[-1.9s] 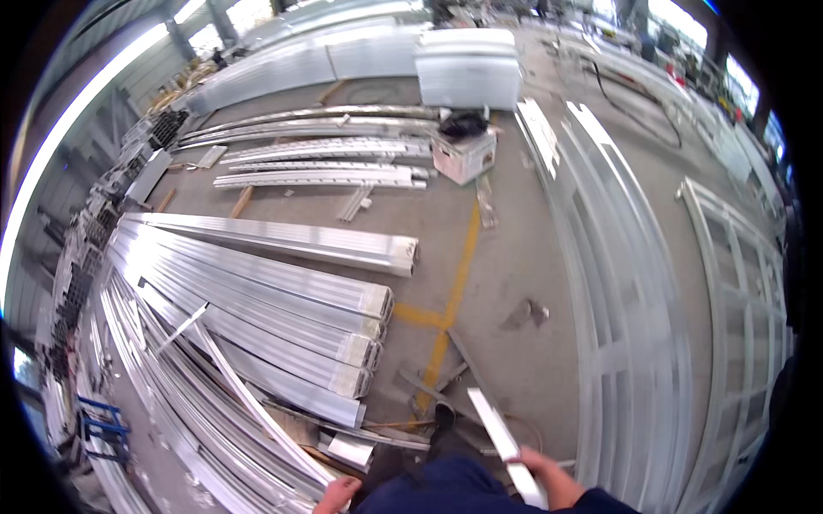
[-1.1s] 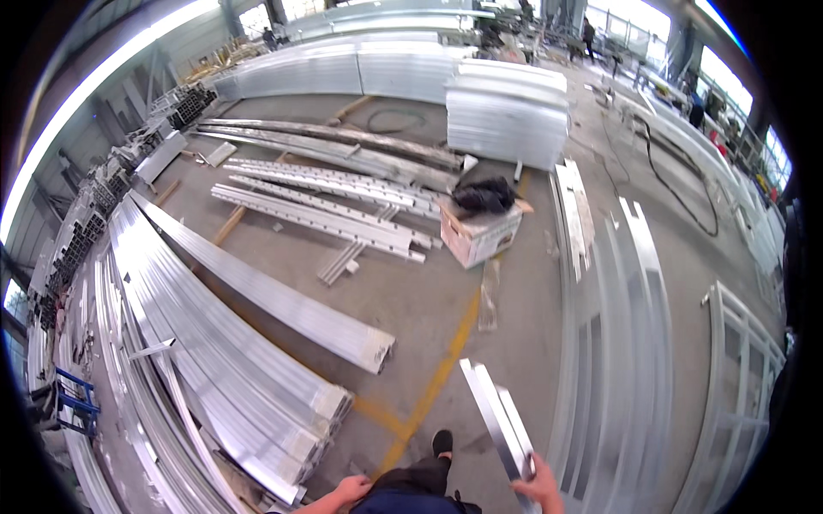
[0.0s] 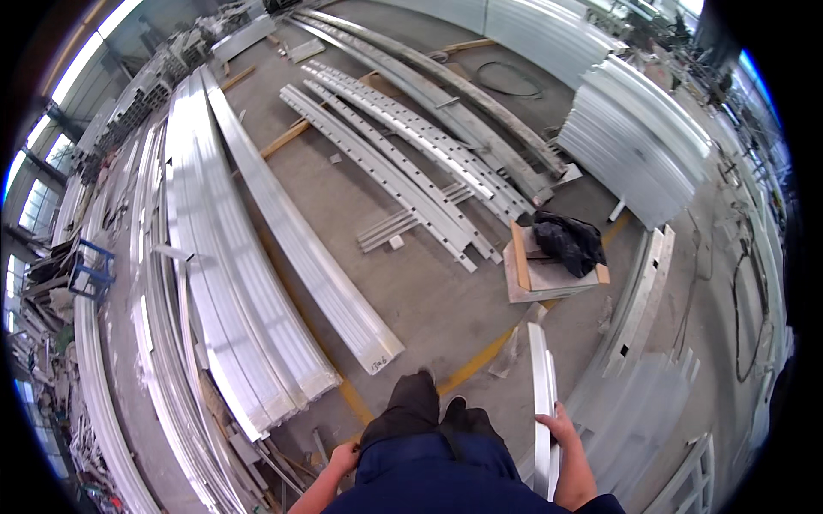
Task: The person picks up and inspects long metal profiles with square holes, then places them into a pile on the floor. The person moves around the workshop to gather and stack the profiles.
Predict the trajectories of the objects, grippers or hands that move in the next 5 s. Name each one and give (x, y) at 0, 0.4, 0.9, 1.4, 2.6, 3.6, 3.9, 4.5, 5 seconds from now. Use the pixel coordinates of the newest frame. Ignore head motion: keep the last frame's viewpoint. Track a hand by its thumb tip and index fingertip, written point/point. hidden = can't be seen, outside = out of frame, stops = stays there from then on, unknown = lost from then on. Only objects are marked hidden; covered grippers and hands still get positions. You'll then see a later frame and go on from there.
short mitred aluminium tube: (540, 411) (540, 329) (461, 234) (388, 179) (360, 178) (365, 161) (371, 174) (378, 188) (361, 168)
short mitred aluminium tube: (553, 405) (552, 330) (474, 232) (398, 177) (365, 171) (363, 170) (365, 183) (369, 194) (355, 183)
left hand: (362, 448)/(361, 449) (393, 348)/(391, 354) (337, 249)/(329, 255) (302, 187)/(299, 187) (282, 158)/(286, 154) (341, 200)/(344, 199) (341, 217)/(353, 215) (344, 219)/(351, 218) (349, 216)/(349, 221)
right hand: (537, 420)/(553, 406) (541, 364)/(560, 349) (465, 248)/(487, 241) (377, 187)/(408, 187) (333, 170)/(355, 159) (336, 191)/(349, 176) (328, 201)/(342, 189) (328, 209)/(342, 197) (330, 195)/(343, 187)

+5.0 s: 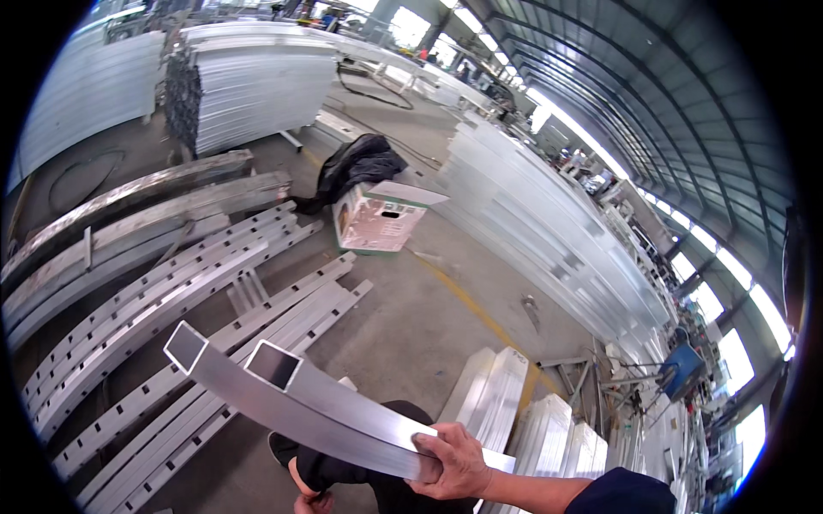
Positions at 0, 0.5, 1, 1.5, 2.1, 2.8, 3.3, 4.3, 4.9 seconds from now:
short mitred aluminium tube: (309, 421) (310, 432) (311, 436) (315, 433) (300, 482) (284, 490) (285, 483) (284, 486) (275, 466)
short mitred aluminium tube: (373, 420) (371, 424) (374, 431) (377, 426) (362, 465) (337, 477) (324, 466) (312, 465) (291, 447)
left hand: (304, 489)/(315, 488) (311, 477)/(321, 479) (322, 482)/(329, 486) (318, 489)/(324, 495) (300, 482)/(306, 496) (237, 500)/(235, 505) outside outside (205, 485)/(204, 489)
right hand: (415, 477)/(417, 435) (413, 480)/(416, 438) (414, 480)/(417, 441) (415, 480)/(417, 438) (399, 498)/(391, 464) (355, 503)/(331, 473) (372, 496)/(350, 468) (356, 489)/(324, 466) (346, 473)/(309, 444)

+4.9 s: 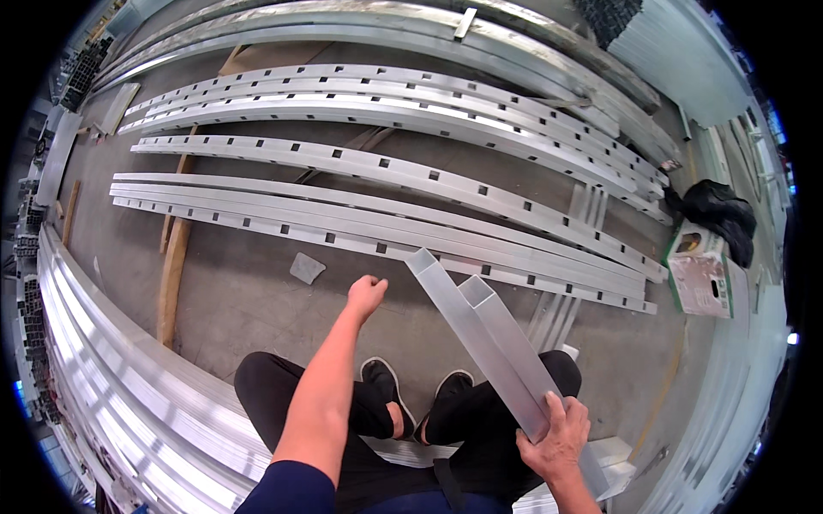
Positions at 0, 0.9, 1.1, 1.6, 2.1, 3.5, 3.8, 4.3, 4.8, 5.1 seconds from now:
short mitred aluminium tube: (495, 366) (502, 333) (488, 343) (426, 341) (506, 334) (525, 338) (524, 330) (515, 334) (515, 333) (510, 337)
short mitred aluminium tube: (530, 373) (541, 342) (528, 342) (463, 337) (531, 337) (554, 356) (553, 343) (546, 348) (546, 350) (540, 352)
long metal profile with square holes: (382, 249) (384, 263) (350, 252) (350, 252) (350, 252) (397, 276) (364, 221) (377, 176) (401, 190) (401, 190)
long metal profile with square holes: (383, 234) (383, 234) (383, 234) (383, 234) (383, 234) (383, 234) (383, 234) (383, 234) (373, 233) (372, 274)
left hand: (386, 283)/(378, 282) (386, 267)/(386, 270) (408, 283)/(407, 279) (475, 375)/(485, 354) (418, 304)/(422, 304) (385, 266)/(383, 263) (381, 219)/(380, 218) (389, 184)/(387, 186) (372, 227)/(368, 227) (369, 262)/(362, 266)
right hand: (528, 434)/(552, 394) (545, 399)/(561, 355) (541, 391)/(547, 349) (492, 405)/(494, 351) (536, 406)/(555, 362) (539, 418)/(568, 382) (541, 414)/(569, 376) (536, 412)/(561, 376) (536, 416)/(560, 380) (530, 413)/(555, 377)

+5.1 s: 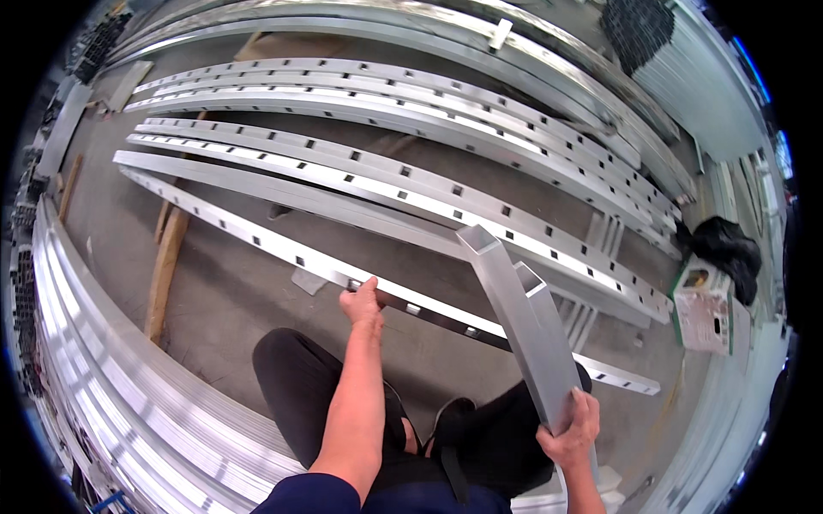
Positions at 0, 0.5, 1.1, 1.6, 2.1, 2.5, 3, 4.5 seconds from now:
short mitred aluminium tube: (530, 353) (519, 349) (452, 297) (427, 140) (394, 207) stops
short mitred aluminium tube: (561, 366) (559, 369) (509, 332) (636, 383) (562, 365) (640, 235) (493, 321) (456, 331)
long metal profile with square holes: (379, 290) (392, 319) (411, 313) stops
left hand: (374, 277)/(366, 281) (372, 299)/(358, 305) (516, 376)/(508, 342) (490, 149)/(459, 112) (413, 219)/(412, 193) (418, 332)/(411, 322) (386, 317)/(376, 310) (377, 310)/(351, 295)
right hand: (551, 428)/(577, 391) (546, 429)/(575, 392) (491, 404)/(529, 337) (625, 395)/(658, 373) (576, 402)/(595, 374) (623, 287)/(655, 266) (512, 308)/(515, 308) (479, 327)/(476, 329)

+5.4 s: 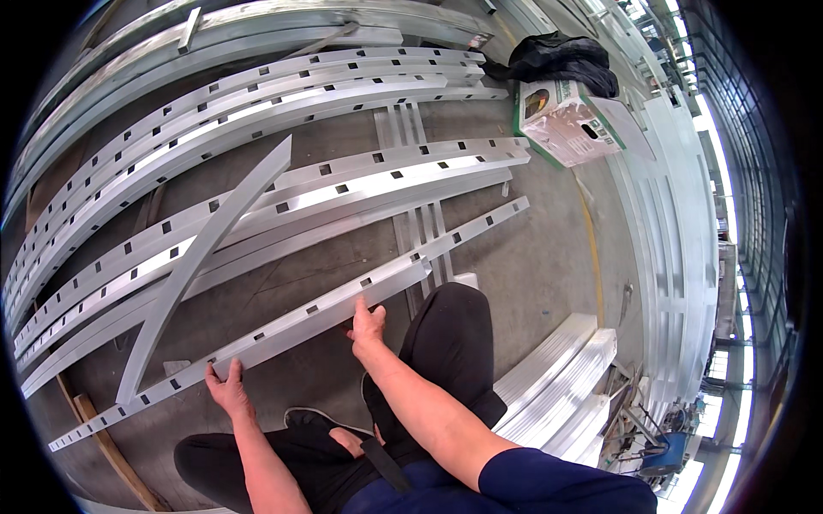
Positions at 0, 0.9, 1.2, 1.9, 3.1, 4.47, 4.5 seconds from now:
left hand: (232, 360)/(211, 359) (235, 360)/(214, 363) (238, 365)/(211, 365) (235, 366)/(215, 363) (231, 366)/(207, 365) (222, 379)/(204, 375) (221, 380)/(203, 376)
right hand: (357, 296)/(366, 302) (355, 295)/(376, 304) (353, 296)/(372, 304) (347, 298)/(369, 302) (413, 282)/(419, 246) (429, 234)/(431, 232) (428, 234)/(430, 232)

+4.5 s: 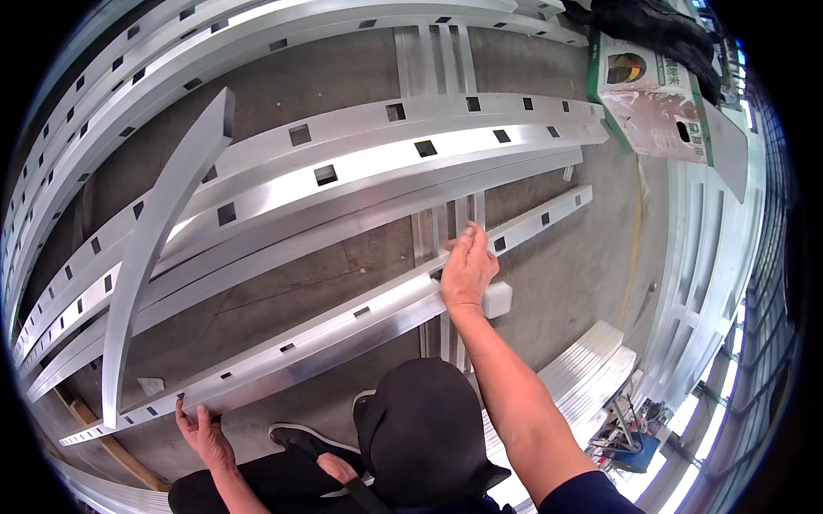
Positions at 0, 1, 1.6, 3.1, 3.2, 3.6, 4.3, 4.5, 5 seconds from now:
short mitred aluminium tube: (149, 231) (149, 231) (149, 231) (149, 231) (149, 231) (149, 231) (164, 248) (172, 249) (258, 283)
short mitred aluminium tube: (328, 351) (307, 361) (306, 356) (303, 352) (303, 348) (308, 321) (307, 333) (307, 332) (319, 366)
left hand: (199, 408)/(180, 396) (205, 403)/(184, 394) (201, 396)/(185, 392) (176, 379)/(179, 380) (177, 376)/(181, 377) (182, 362)/(184, 367) (135, 357)/(111, 342) (142, 358)/(121, 344) (209, 370)/(190, 347)
right hand: (465, 233)/(467, 225) (471, 226)/(475, 219) (472, 222)/(477, 216) (456, 225)/(462, 219) (452, 225)/(459, 219) (407, 276)/(409, 240) (321, 335)/(350, 320) (317, 327)/(343, 317) (336, 351)/(348, 340)

